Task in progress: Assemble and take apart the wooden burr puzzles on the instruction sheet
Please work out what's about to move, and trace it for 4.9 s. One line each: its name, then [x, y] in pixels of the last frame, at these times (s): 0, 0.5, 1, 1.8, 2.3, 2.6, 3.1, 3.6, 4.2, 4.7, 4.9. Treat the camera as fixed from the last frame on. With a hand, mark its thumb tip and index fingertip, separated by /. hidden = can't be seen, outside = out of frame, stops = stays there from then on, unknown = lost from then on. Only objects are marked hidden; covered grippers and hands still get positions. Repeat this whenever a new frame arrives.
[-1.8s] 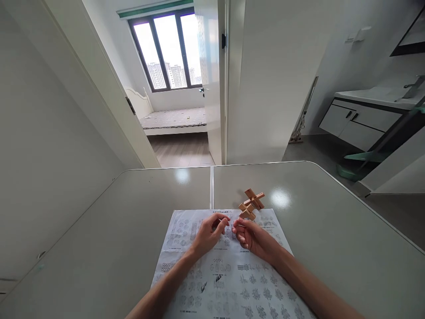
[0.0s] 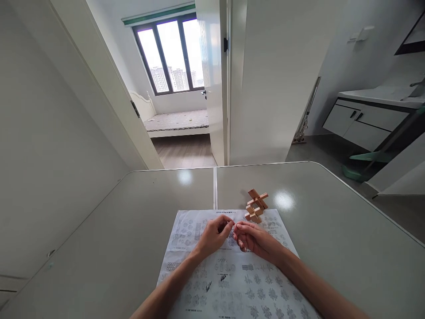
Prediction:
left hand: [216, 219]/[216, 225] [215, 219]/[215, 222] [204, 220]/[190, 224] [192, 213]/[178, 219] [190, 212]/[178, 218] stops
right hand: [220, 222]/[219, 229] [220, 221]/[214, 225] [220, 220]/[222, 229] [229, 238]/[244, 233] [258, 235]/[261, 229] [263, 226]/[263, 224] [264, 222]/[266, 220] [264, 198]/[264, 197] [257, 198]/[251, 188] stops

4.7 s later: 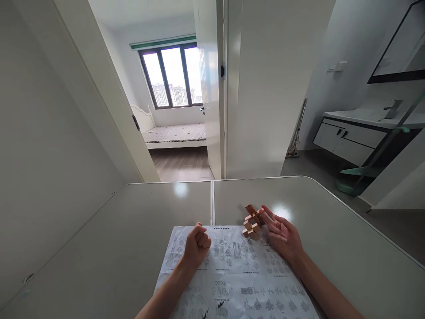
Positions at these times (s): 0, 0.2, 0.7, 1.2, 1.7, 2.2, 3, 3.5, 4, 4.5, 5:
notched wooden puzzle slat: [255, 214] [255, 214] [255, 215] [256, 218] [268, 220] [250, 254] [233, 235] [233, 235] [233, 240] stops
wooden puzzle slat with side notch: [254, 214] [254, 214] [255, 214] [255, 217] [268, 220] [252, 255] [233, 236] [233, 238] [232, 244] stops
wooden puzzle slat with closed slot: [255, 215] [255, 215] [255, 215] [256, 219] [268, 220] [251, 255] [232, 234] [232, 235] [230, 239] [228, 241] [227, 241]
left hand: [189, 226]/[177, 233] [189, 226]/[177, 233] [189, 227]/[177, 233] [191, 228]/[179, 235] [195, 230]/[181, 235] [221, 252]/[222, 251] [210, 231]/[207, 236] [209, 232]/[208, 227] [222, 264]/[214, 223] [221, 259]/[211, 226] [219, 257]/[213, 226]
right hand: [254, 214]/[249, 204] [254, 213]/[249, 202] [252, 214]/[245, 203] [254, 212]/[247, 207] [266, 211]/[259, 213] [251, 234]/[242, 248] [222, 238]/[213, 224] [221, 234]/[212, 226] [220, 239]/[211, 229] [219, 238]/[211, 226] [219, 237]/[215, 237]

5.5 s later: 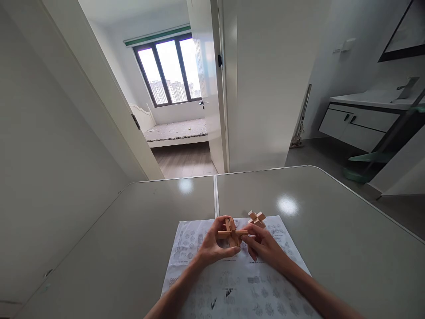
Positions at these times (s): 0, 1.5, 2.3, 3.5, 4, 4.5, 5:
notched wooden puzzle slat: [236, 233] [242, 238] [242, 234] [234, 255] [233, 260] [233, 259] [234, 263]
wooden puzzle slat with side notch: [232, 234] [237, 239] [234, 237] [225, 226] [225, 225] [225, 225] [228, 229]
wooden puzzle slat with closed slot: [230, 233] [233, 242] [231, 239] [224, 225] [224, 224] [225, 224] [228, 229]
left hand: [221, 246]/[215, 217] [226, 251]/[216, 218] [220, 249]/[214, 217] [217, 232]/[203, 208] [216, 232]/[202, 207] [217, 232]/[203, 207] [219, 239]/[208, 211]
right hand: [224, 232]/[220, 233] [230, 229]/[218, 221] [229, 226]/[220, 223] [220, 267]/[213, 231] [220, 274]/[213, 248] [217, 266]/[212, 242] [221, 231]/[219, 221]

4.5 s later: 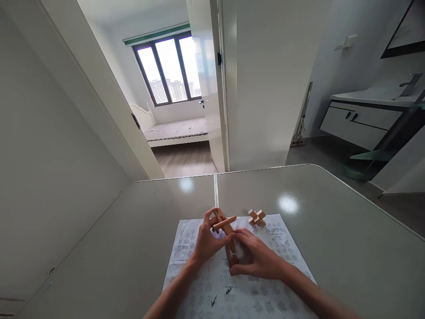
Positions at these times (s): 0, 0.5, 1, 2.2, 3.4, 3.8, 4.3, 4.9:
wooden puzzle slat with side notch: [225, 223] [228, 227] [230, 229] [229, 228] [229, 230] stops
wooden puzzle slat with closed slot: [224, 222] [228, 227] [230, 230] stops
left hand: [217, 231]/[203, 206] [219, 238]/[208, 210] [220, 241]/[211, 212] [219, 239]/[210, 211] [215, 230]/[218, 227] [216, 230]/[220, 228] stops
right hand: [217, 264]/[212, 240] [221, 230]/[219, 220] [223, 226]/[218, 225] [224, 229]/[218, 227] [221, 233]/[218, 234] [220, 235]/[218, 237] [221, 235]/[219, 238] [220, 236]/[221, 240]

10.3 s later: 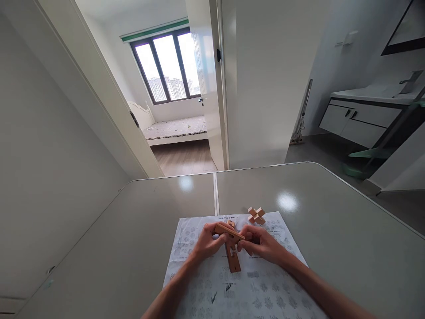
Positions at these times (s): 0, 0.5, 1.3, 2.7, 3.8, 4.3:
wooden puzzle slat with closed slot: [230, 231] [230, 233] [241, 246] [241, 245] [242, 243] [246, 242]
left hand: [211, 233]/[217, 229] [212, 233]/[217, 229] [214, 238]/[219, 237] [217, 237]/[215, 245] [209, 233]/[214, 234] [212, 239]/[219, 237]
right hand: [221, 239]/[224, 242] [222, 237]/[225, 241] [224, 226]/[228, 236] [221, 227]/[220, 227] [222, 225]/[222, 226] [225, 223]/[225, 221]

